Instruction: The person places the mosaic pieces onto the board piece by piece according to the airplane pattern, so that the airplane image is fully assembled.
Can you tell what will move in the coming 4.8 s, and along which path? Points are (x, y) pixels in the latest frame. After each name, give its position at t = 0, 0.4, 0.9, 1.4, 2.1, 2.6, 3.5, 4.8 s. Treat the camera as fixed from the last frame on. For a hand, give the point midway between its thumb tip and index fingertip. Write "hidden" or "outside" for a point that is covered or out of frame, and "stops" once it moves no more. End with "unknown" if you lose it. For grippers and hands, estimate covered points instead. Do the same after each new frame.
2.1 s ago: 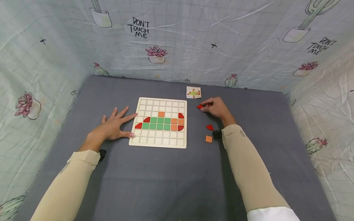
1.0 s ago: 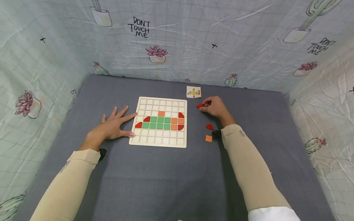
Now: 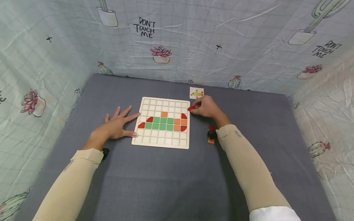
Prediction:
red quarter-circle mosaic piece: (191, 108) (186, 108) (181, 108) (177, 109) (171, 109) (168, 108) (165, 109) (165, 109)
right hand: (191, 110) (185, 110) (181, 110) (177, 110) (171, 111) (168, 110) (165, 110) (203, 130)

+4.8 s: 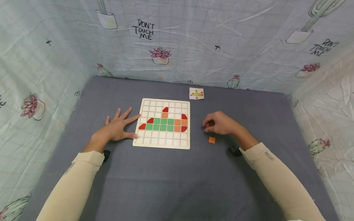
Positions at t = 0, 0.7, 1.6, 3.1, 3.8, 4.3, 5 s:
orange square mosaic piece: (212, 140) (212, 142) (196, 142) (173, 136) (171, 133) (168, 134) (163, 134)
right hand: (203, 130) (211, 144) (196, 145) (173, 138) (171, 136) (169, 137) (163, 137)

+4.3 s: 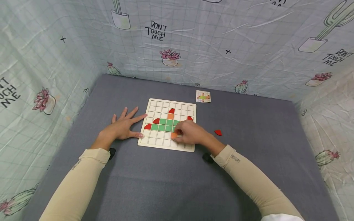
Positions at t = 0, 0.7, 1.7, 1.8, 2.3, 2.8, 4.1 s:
right hand: (174, 138) (169, 138) (166, 136) (165, 136) (175, 134) (202, 132) (219, 136)

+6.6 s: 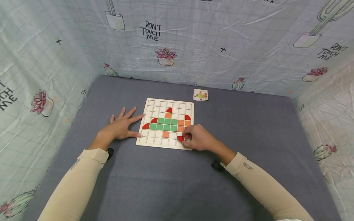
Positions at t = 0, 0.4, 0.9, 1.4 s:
red quarter-circle mosaic piece: (180, 139) (174, 140) (167, 141) hidden
right hand: (182, 141) (176, 143) (169, 144) unknown

